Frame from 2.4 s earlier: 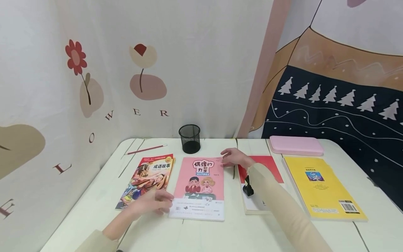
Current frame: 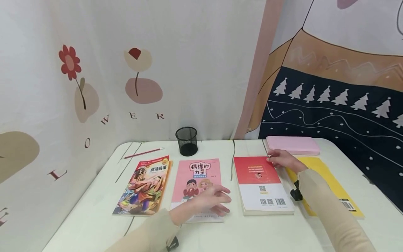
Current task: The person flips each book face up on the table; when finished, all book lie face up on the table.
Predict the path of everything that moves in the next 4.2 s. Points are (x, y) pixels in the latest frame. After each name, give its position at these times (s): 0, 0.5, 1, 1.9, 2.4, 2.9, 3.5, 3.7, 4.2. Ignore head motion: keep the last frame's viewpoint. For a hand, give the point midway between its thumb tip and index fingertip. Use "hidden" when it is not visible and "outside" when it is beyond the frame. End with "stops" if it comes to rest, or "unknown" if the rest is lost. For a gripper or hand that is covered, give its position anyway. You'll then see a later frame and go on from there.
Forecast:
red and white book: (262, 184) (262, 184) (262, 184) (262, 182) (264, 181) (262, 178) (259, 173) (259, 173) (259, 168)
left hand: (225, 198) (234, 201) (237, 206) (236, 204) (240, 205) (238, 199) (228, 184) stops
right hand: (262, 157) (262, 159) (261, 160) (267, 154) (270, 152) (270, 151) (270, 148) (270, 145) (273, 139)

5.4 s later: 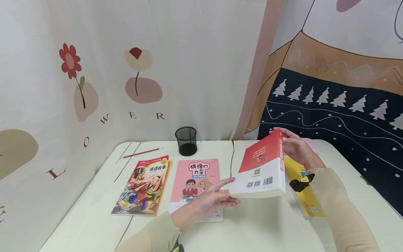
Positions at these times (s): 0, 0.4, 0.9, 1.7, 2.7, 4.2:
red and white book: (260, 166) (260, 166) (257, 165) (253, 161) (249, 159) (253, 175)
left hand: (228, 186) (229, 187) (224, 184) (225, 184) (224, 183) (245, 207)
right hand: (273, 133) (274, 132) (275, 133) (274, 132) (269, 132) (251, 142)

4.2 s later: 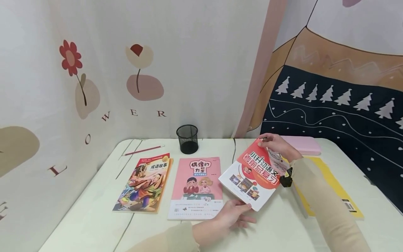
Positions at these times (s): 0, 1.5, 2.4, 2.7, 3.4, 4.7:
red and white book: (254, 174) (255, 187) stops
left hand: (246, 206) (265, 228) (229, 190) (225, 191) (226, 196) (230, 201)
right hand: (253, 141) (242, 154) (270, 162) (270, 167) (267, 167) (259, 160)

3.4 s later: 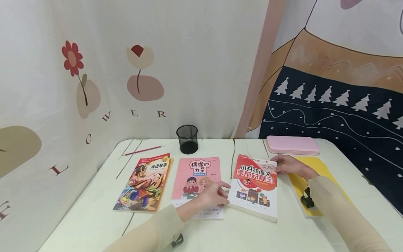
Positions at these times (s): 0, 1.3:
right hand: (266, 167) (258, 160)

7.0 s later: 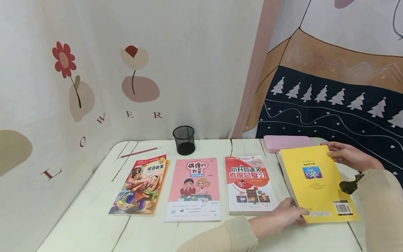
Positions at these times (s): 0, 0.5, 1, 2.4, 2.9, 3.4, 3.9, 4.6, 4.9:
yellow book: (317, 183) (319, 182) (318, 180) (315, 174) (318, 171) (324, 169) (326, 165) (322, 166) (318, 164)
left hand: (302, 209) (303, 211) (302, 208) (280, 187) (284, 190) (290, 193) (292, 192) (296, 199) (297, 199)
right hand: (318, 151) (325, 149) (322, 150) (327, 144) (327, 134) (325, 130) (327, 129) (331, 128) (331, 129)

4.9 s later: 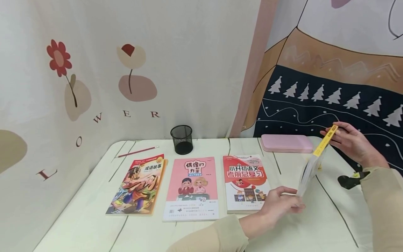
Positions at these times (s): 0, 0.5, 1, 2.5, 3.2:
yellow book: (315, 163) (312, 168) (310, 173) (311, 187) (309, 188)
left hand: (295, 198) (296, 200) (294, 199) (311, 219) (306, 221)
right hand: (328, 128) (324, 132) (323, 142) (303, 150) (306, 148)

